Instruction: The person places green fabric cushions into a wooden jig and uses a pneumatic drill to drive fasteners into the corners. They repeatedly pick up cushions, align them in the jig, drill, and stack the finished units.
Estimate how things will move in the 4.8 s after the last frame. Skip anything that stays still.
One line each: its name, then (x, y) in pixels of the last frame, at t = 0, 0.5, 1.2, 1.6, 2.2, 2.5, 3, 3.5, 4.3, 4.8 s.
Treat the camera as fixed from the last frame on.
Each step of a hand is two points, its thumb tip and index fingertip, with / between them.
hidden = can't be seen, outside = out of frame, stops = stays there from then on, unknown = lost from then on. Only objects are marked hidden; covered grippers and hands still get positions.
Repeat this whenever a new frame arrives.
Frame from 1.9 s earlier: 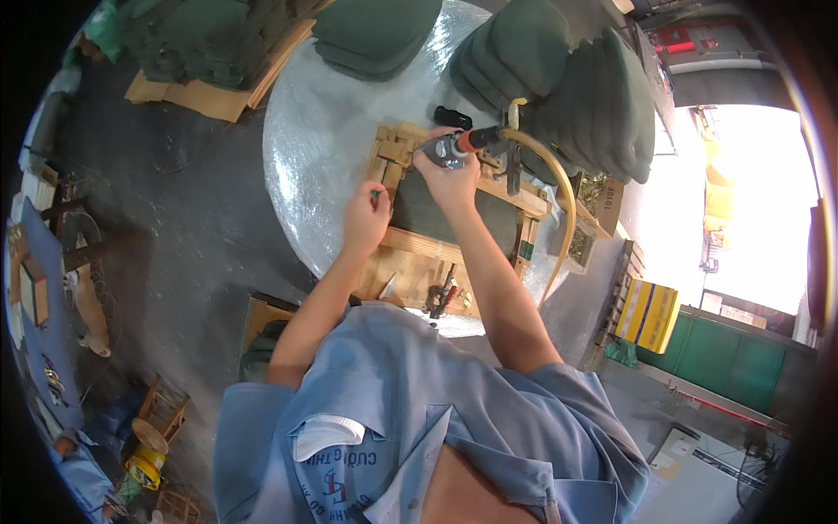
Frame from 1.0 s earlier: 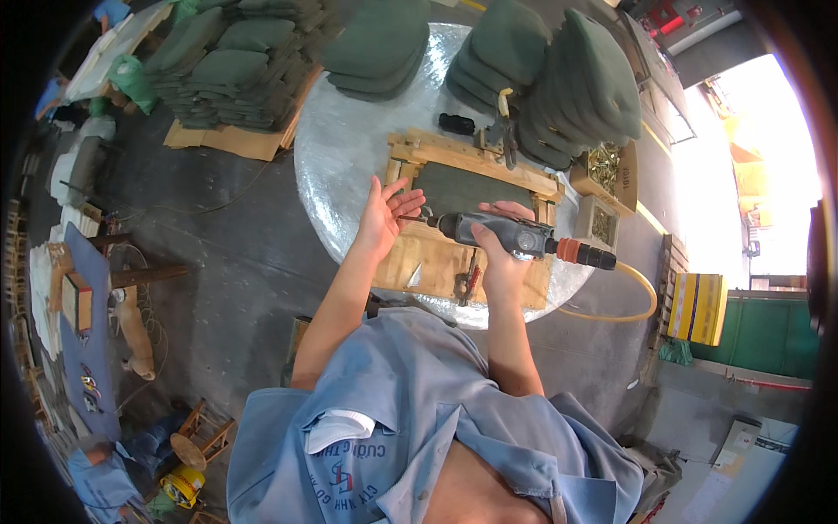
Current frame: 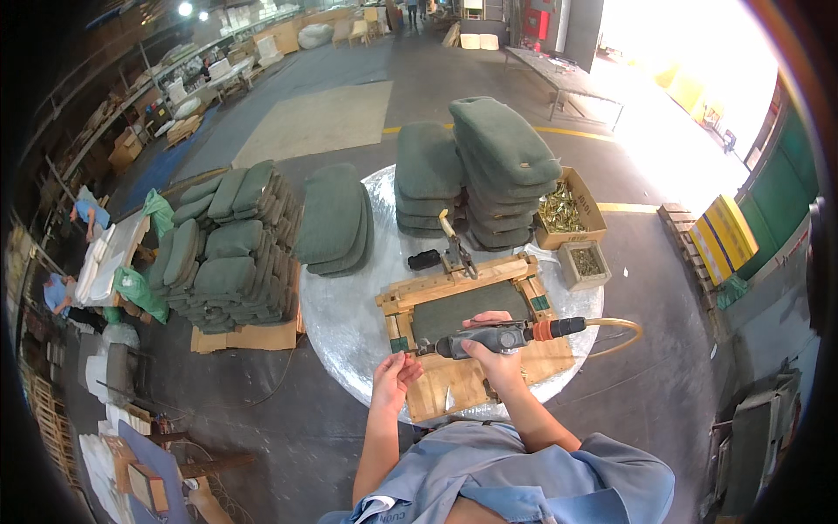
pneumatic drill: (500, 338) (486, 329) (489, 321) (490, 310) (448, 279) (441, 290) (426, 281) (557, 305) (566, 306) hidden
left hand: (400, 354)/(404, 356) (387, 359)/(388, 356) (392, 355)/(394, 353) (389, 356)/(392, 347) (421, 339)/(391, 331) (419, 341)/(391, 330) (419, 342)/(397, 329) (414, 342)/(393, 330) (413, 347)/(397, 339) (415, 339)/(397, 331)
right hand: (464, 344)/(480, 318) (453, 339)/(465, 312) (462, 329)/(472, 304) (471, 315)/(478, 294) (424, 293)/(431, 274) (415, 303)/(421, 284) (406, 299)/(408, 282) (552, 295)/(555, 286) (574, 312)/(563, 310) (453, 205)/(446, 207)

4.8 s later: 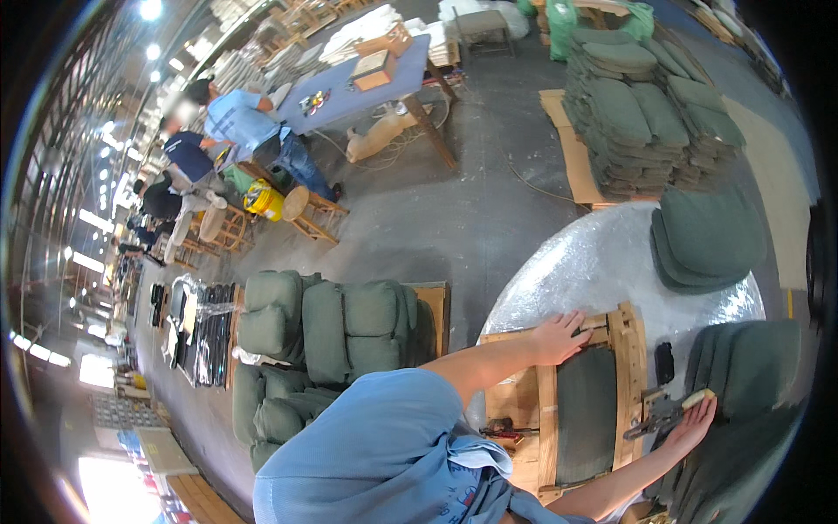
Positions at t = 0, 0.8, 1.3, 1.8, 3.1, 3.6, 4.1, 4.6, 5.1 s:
green fabric cushion: (587, 413) (587, 413) (587, 413) (587, 413) (587, 413) (596, 419) (590, 404) (600, 429) (583, 511)
long wooden jig bar: (547, 422) (547, 422) (547, 422) (547, 422) (506, 397) (522, 400) (511, 407) (514, 429) hidden
red-handled toggle clamp: (503, 430) (503, 430) (462, 428) (501, 433) stops
left hand: (578, 349)/(589, 328) (588, 355)/(597, 335) (424, 381)/(424, 373) (491, 399)/(501, 383) (515, 371)/(518, 375) (526, 375)/(519, 387) (508, 379)/(503, 381) (511, 381)/(513, 352) (499, 411)/(523, 408)
right hand: (714, 408)/(715, 396) (669, 465)/(666, 447) (526, 421)/(518, 419) (545, 447)/(557, 445) (536, 449)/(543, 441) (536, 421)/(553, 423) (579, 457)/(571, 442) (617, 469)/(611, 462) outside

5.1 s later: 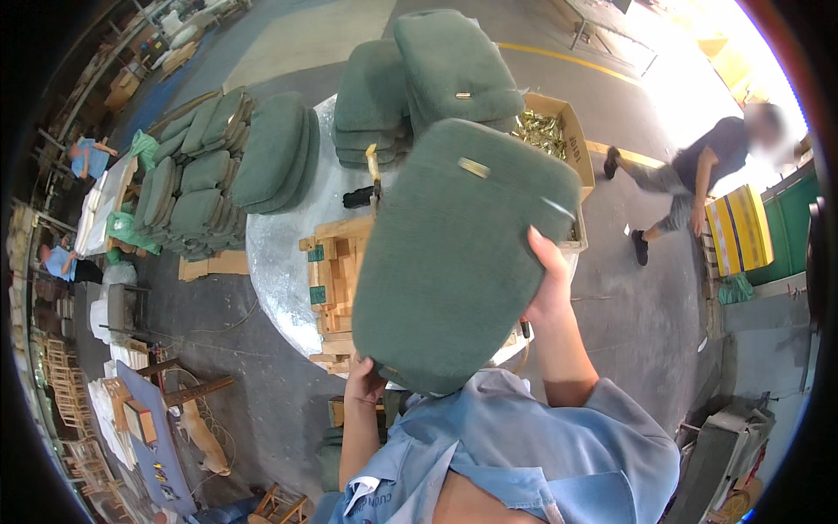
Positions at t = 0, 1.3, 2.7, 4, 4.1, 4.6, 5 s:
green fabric cushion: (461, 255) (373, 97) stops
green fabric cushion: (270, 148) (273, 146) (197, 307) (421, 317) (426, 318) (446, 281) (405, 268)
long wooden jig bar: hidden (405, 343) (308, 288) (285, 295) stops
left hand: (364, 358)/(376, 334) (286, 141)/(284, 155) (205, 429)/(204, 409) (327, 298)/(338, 297) (339, 299)/(344, 295) (325, 285)/(306, 272) (311, 289)/(302, 287)
right hand: (530, 234)/(508, 214) (479, 304)/(474, 308) (306, 335)/(327, 329) (550, 338)/(543, 331) (546, 339)/(540, 331) (525, 300)/(521, 285) (479, 262)/(476, 265)

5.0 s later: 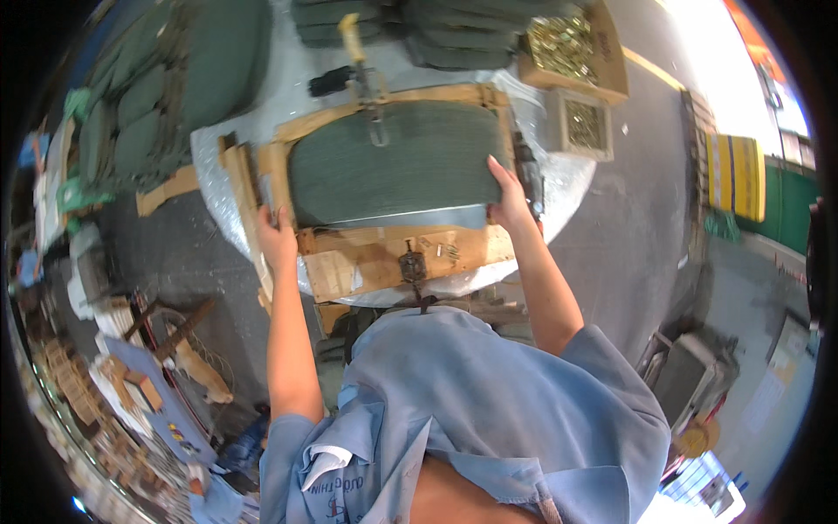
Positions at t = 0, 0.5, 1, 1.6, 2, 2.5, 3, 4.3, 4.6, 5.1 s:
left hand: (281, 207)/(270, 205) (513, 151)/(498, 142) (497, 142)/(490, 139) (484, 124)/(474, 97) (476, 136)/(467, 101) (302, 175)/(282, 169) (331, 191)/(301, 169) (387, 231)/(379, 198) (377, 214)/(377, 169) (379, 203)/(378, 173)
right hand: (491, 161)/(482, 161) (503, 162)/(495, 162) (485, 138)/(493, 110) (497, 143)/(507, 148) (499, 155)/(511, 160) (480, 108)/(486, 101) (431, 110)/(441, 89) (427, 285)/(427, 285) (426, 302)/(428, 301) (388, 259)/(399, 260)

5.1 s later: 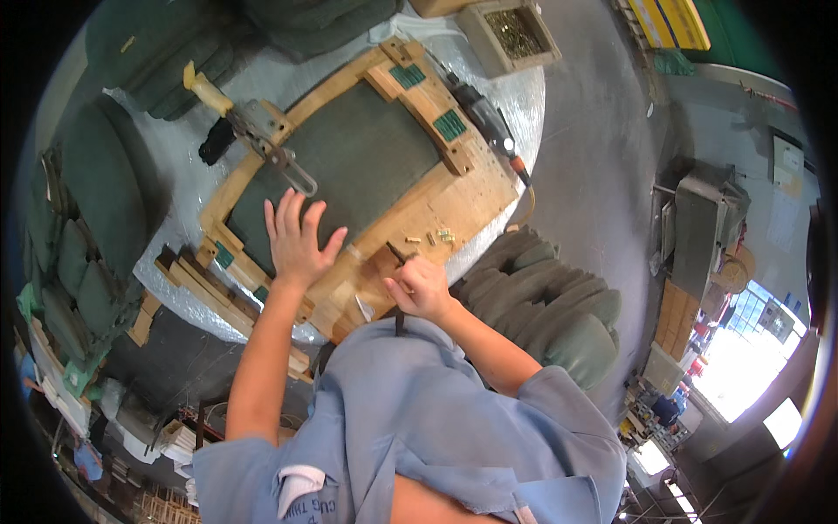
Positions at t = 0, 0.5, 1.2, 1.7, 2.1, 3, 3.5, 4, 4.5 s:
small brass clip: hidden hidden hidden hidden hidden hidden hidden (436, 209) (418, 255)
left hand: (342, 231)/(323, 203) (314, 222)/(292, 197) (272, 217)/(242, 197) (231, 180)/(227, 188) (229, 175)/(226, 187) (212, 178)/(213, 184) (382, 327)/(383, 328) (372, 280)/(370, 279) (397, 254)/(398, 243)
right hand: (385, 281)/(397, 278) (392, 192)/(400, 187) (364, 105)/(348, 72) (334, 79)/(344, 73) (332, 75)/(345, 70) (332, 67)/(339, 60) (446, 238)/(444, 213) (439, 217)/(444, 210) (427, 257)/(427, 250)

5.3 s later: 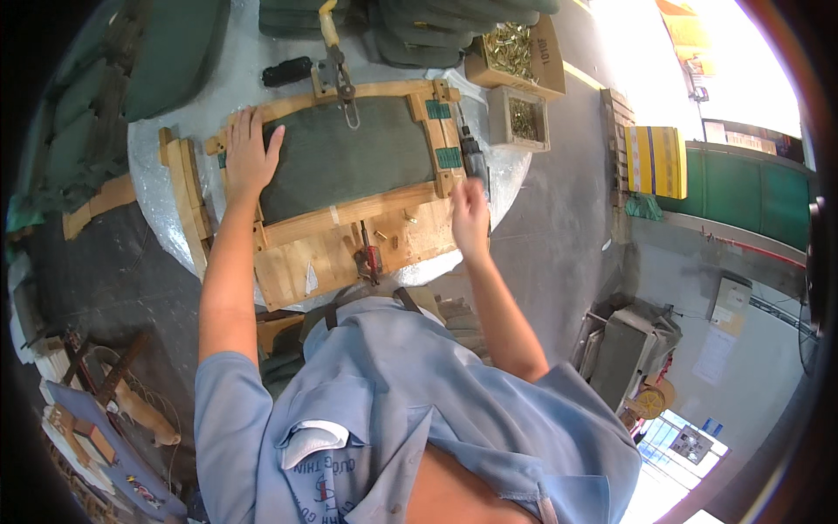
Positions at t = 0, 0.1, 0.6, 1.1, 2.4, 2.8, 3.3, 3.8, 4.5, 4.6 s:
small brass clip: hidden hidden hidden hidden (279, 160) (261, 163) stops
left hand: (281, 129)/(259, 107) (278, 129)/(258, 107) (282, 148)/(268, 125) (278, 133)/(263, 113) (255, 180)/(228, 176) (260, 176)/(227, 172) (258, 170)/(227, 172) stops
right hand: (455, 183)/(454, 189) (467, 136)/(467, 139) (406, 119)/(410, 114) (409, 108)/(413, 102) (283, 159)/(290, 159) (266, 171)/(275, 167) (423, 213)/(423, 209) (411, 216)/(418, 211) stops

